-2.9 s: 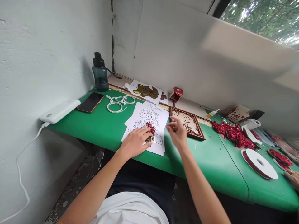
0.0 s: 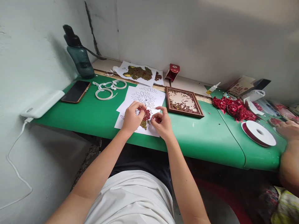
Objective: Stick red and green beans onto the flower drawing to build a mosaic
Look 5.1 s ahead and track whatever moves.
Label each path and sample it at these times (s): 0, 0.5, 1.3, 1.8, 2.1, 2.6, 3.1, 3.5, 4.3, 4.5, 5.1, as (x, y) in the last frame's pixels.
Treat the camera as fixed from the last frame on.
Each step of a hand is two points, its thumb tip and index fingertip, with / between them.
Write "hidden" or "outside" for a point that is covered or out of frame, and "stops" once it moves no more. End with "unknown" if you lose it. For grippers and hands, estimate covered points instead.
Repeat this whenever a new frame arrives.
red bean: hidden hidden hidden hidden hidden (173, 99) (152, 114) stops
left hand: (142, 111)/(147, 111) (143, 115)/(149, 114) (145, 115)/(149, 114) (147, 116)/(149, 113) (149, 117)/(150, 113) (143, 115)/(148, 113) (150, 115)/(151, 115) (150, 116)/(151, 117) stops
right hand: (152, 120)/(155, 111) (152, 121)/(151, 112) (153, 120)/(152, 114) (179, 102)/(179, 97) (176, 100)/(175, 94) (176, 100)/(173, 95) (152, 113)/(159, 108) stops

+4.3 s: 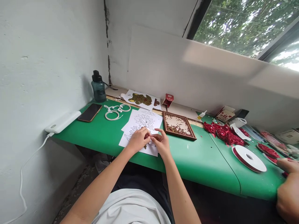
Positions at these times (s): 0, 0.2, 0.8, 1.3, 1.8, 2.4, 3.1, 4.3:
left hand: (150, 137)/(150, 138) (150, 137)/(149, 138) (150, 136)/(150, 138) (150, 137)/(151, 138) (150, 136)/(150, 138) (143, 134)/(146, 133) (145, 135)/(148, 136) (149, 138)/(150, 133)
right hand: (150, 137)/(154, 130) (150, 136)/(154, 130) (151, 136)/(155, 130) (151, 136)/(156, 130) (151, 136)/(156, 129) (152, 139)/(154, 130) (152, 139)/(152, 131) (170, 122)/(170, 122)

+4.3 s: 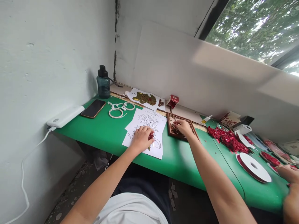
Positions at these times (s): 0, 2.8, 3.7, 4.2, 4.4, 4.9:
left hand: (153, 139)/(154, 134) (185, 144)/(182, 146) (153, 136)/(152, 138) (153, 141)/(153, 141) stops

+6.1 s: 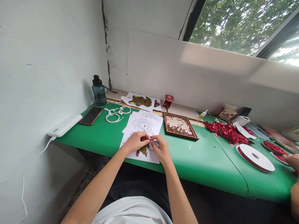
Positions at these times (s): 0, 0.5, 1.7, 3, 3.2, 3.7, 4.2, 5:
left hand: (149, 141)/(149, 141) (149, 141)/(149, 142) (149, 140)/(150, 138) (149, 141)/(150, 135) stops

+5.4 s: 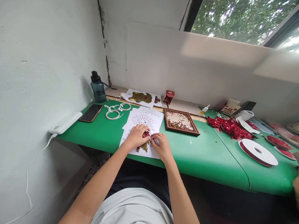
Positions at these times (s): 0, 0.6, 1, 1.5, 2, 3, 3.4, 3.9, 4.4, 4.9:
red bean: hidden hidden hidden hidden hidden (168, 118) (156, 136) (152, 136) stops
left hand: (149, 136)/(151, 131) (149, 136)/(150, 132) (151, 137)/(150, 131) (152, 138)/(151, 130) (153, 139)/(152, 131) (152, 140)/(152, 131) (150, 138)/(152, 131) (151, 139)/(152, 138) (151, 138)/(152, 139) (150, 137)/(150, 140)
right hand: (152, 140)/(151, 142) (152, 140)/(150, 142) (156, 137)/(154, 138) (157, 136)/(155, 138) (156, 137)/(154, 137) (168, 118)/(166, 119) (156, 136)/(155, 136) (154, 138)/(155, 130) (153, 138)/(153, 131) (154, 138)/(153, 133)

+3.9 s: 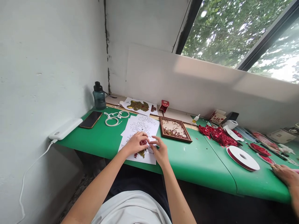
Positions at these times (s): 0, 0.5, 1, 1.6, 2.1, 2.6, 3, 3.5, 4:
right hand: (151, 144)/(151, 137) (150, 144)/(150, 137) (151, 144)/(149, 140) (151, 145)/(149, 145) (150, 145)/(149, 145) (150, 145)/(149, 145) (151, 145)/(149, 146) (152, 147)/(151, 145) (151, 147)/(152, 145)

